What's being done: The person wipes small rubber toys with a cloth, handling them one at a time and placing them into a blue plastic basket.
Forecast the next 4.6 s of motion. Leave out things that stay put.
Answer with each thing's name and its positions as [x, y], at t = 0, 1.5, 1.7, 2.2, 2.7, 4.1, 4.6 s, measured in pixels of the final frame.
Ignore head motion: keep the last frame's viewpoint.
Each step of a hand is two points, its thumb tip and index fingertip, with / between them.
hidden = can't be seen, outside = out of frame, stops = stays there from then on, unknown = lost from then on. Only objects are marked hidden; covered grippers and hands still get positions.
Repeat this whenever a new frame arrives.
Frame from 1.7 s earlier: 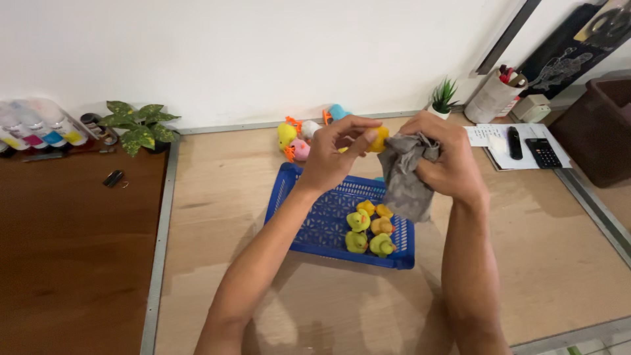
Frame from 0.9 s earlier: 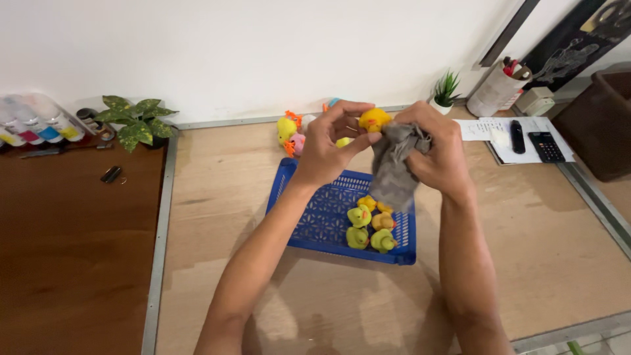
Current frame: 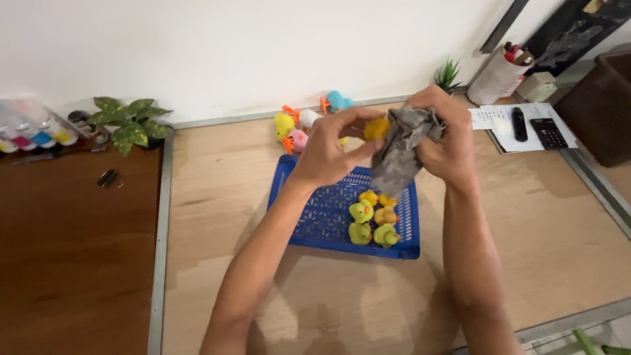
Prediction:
gray patterned cloth: [402, 148] [514, 119] [513, 119] [512, 119] [505, 121] [474, 123] [471, 125]
small yellow rubber duck: [376, 129] [383, 183] stops
lime green rubber duck: [342, 140] [342, 140] [342, 140] [342, 140] hidden hidden [363, 109]
left hand: [382, 142]/[385, 113] [388, 186]/[384, 176] [387, 187]/[382, 179] [391, 184]/[385, 173] [380, 155]/[377, 147] [350, 137]/[343, 126] [366, 118]/[366, 100]
right hand: [414, 129]/[409, 110] [554, 102]/[554, 83] [551, 98]/[549, 83] [545, 100]/[548, 83] [537, 101]/[536, 84] [502, 97]/[503, 79] [497, 98]/[497, 81]

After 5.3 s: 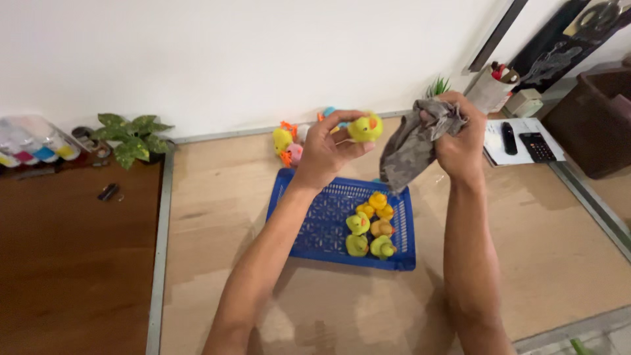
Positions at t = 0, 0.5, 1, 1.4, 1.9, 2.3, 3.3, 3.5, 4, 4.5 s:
gray patterned cloth: [414, 141] [393, 163] [386, 155] [390, 165] [401, 167] [397, 167] [392, 165] [396, 164] [395, 171] [393, 177]
lime green rubber duck: [364, 128] [375, 134] [369, 124] [366, 122] [374, 138] [375, 144] [371, 142] [374, 142] [369, 133] [361, 147]
left hand: [370, 147]/[366, 120] [376, 150]/[374, 126] [367, 135]/[366, 117] [373, 140]/[365, 109] [374, 153]/[372, 115] [372, 159]/[378, 126] [368, 139]/[375, 129] [367, 134]/[370, 126] [376, 152]/[371, 114] [363, 162]/[367, 126]
right hand: [422, 112]/[430, 107] [397, 133]/[400, 127] [396, 132]/[397, 121] [399, 144]/[395, 130] [406, 149]/[399, 134] [405, 146]/[401, 131] [401, 139]/[401, 128] [405, 145]/[401, 132] [404, 151]/[398, 134] [400, 160]/[387, 145]

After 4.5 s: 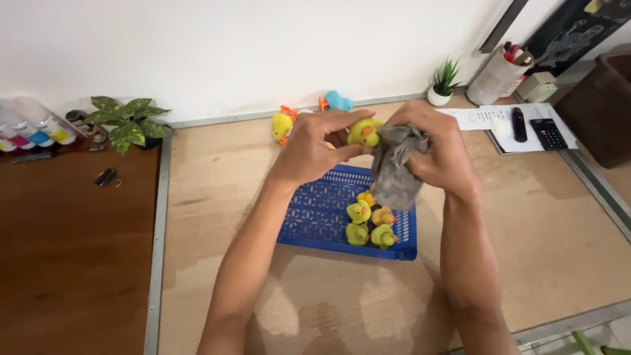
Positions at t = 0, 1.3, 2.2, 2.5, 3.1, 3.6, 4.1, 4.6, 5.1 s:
gray patterned cloth: [398, 166] [401, 141] [391, 148] [386, 152] [379, 162] [390, 149] [393, 160] [392, 156] [405, 165]
lime green rubber duck: [365, 133] [375, 132] [367, 121] [365, 117] [362, 117] [365, 125] [368, 125] [369, 129] [376, 134]
left hand: [367, 149]/[372, 110] [384, 152]/[386, 108] [377, 140]/[378, 94] [375, 136]/[374, 90] [366, 130]/[368, 99] [372, 144]/[368, 110] [376, 143]/[376, 104] [378, 146]/[381, 103] [380, 153]/[385, 112]
right hand: [406, 148]/[393, 131] [410, 119]/[412, 106] [396, 116]/[405, 115] [394, 129]/[397, 123] [389, 135]/[388, 126] [395, 116]/[402, 112] [395, 131]/[400, 120] [401, 128]/[397, 117] [398, 135]/[404, 123]

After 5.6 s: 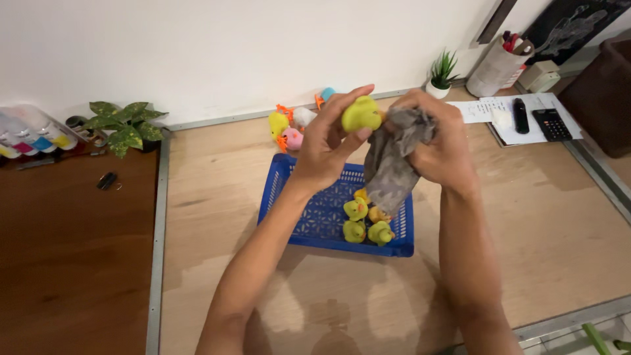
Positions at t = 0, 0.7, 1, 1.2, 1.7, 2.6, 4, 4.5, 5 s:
gray patterned cloth: [394, 158] [391, 152] [391, 161] [388, 169] [384, 156] [456, 120] [498, 104] stops
lime green rubber duck: [361, 115] [367, 128] [366, 142] [360, 144] [356, 117] [359, 130] [344, 220] [343, 226] [343, 225]
left hand: [372, 130]/[370, 91] [374, 136]/[378, 105] [373, 148]/[380, 126] [368, 150]/[369, 131] [363, 131]/[345, 106] [368, 144]/[364, 117] [342, 226]/[350, 211] stops
right hand: [397, 131]/[395, 121] [392, 129]/[397, 118] [390, 140]/[389, 125] [381, 148]/[378, 134] [386, 126]/[392, 120] [494, 80]/[502, 90] [541, 57]/[540, 72] [543, 55]/[544, 66] [542, 55]/[540, 69]

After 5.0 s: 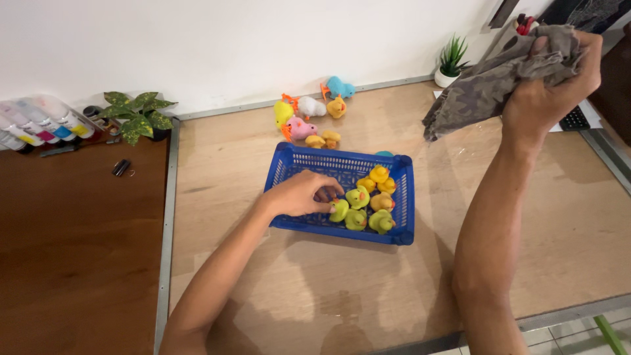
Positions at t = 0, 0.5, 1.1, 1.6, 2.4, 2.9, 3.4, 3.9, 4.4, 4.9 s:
gray patterned cloth: [498, 83] [497, 84] [484, 83] [463, 90] [376, 117] [382, 127] stops
pale orange rubber duck: [336, 107] [336, 107] [343, 105] [346, 103] [355, 81] [358, 90] [365, 96] [363, 94] [363, 88] [363, 88]
left hand: [332, 210]/[341, 195] [333, 202]/[337, 187] [343, 111]/[343, 101] [340, 99]/[345, 93] [364, 93]/[362, 70] [359, 103]/[347, 58] [362, 111]/[371, 67] [362, 97]/[371, 67] [363, 105]/[363, 65] [359, 96]/[356, 67]
right hand: [544, 31]/[542, 47] [544, 31]/[544, 43] [521, 44]/[528, 47] [488, 48]/[498, 47] [384, 77]/[387, 76] [385, 106]/[382, 87] [383, 94]/[378, 81] [380, 101]/[381, 87] stops

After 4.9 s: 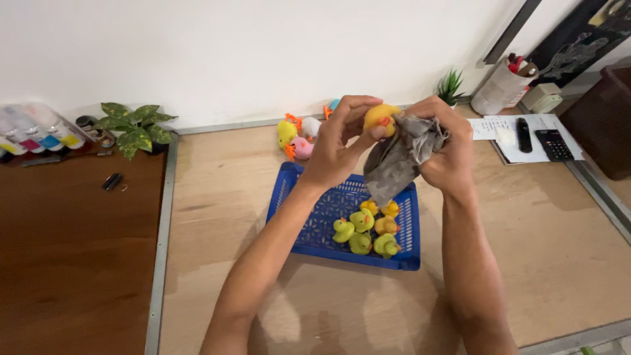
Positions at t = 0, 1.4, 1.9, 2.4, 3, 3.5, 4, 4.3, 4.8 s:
gray patterned cloth: [399, 158] [406, 154] [404, 157] [410, 165] [401, 168] [395, 171] [404, 161] [401, 164] [402, 157]
pale orange rubber duck: [382, 120] [381, 128] [376, 130] [382, 141] [370, 140] [367, 144] [371, 137] [376, 135] [375, 130]
left hand: [383, 129]/[380, 101] [388, 143]/[395, 108] [385, 145]/[387, 111] [393, 154]/[393, 127] [382, 157]/[380, 136] [377, 161]/[368, 132] [382, 152]/[383, 123] [381, 146]/[386, 118] [380, 143]/[382, 113]
right hand: [402, 131]/[407, 120] [407, 132]/[410, 119] [400, 143]/[401, 122] [392, 152]/[404, 133] [385, 158]/[387, 137] [391, 165]/[379, 144] [397, 149]/[395, 130] [398, 143]/[399, 130] [402, 141]/[400, 122]

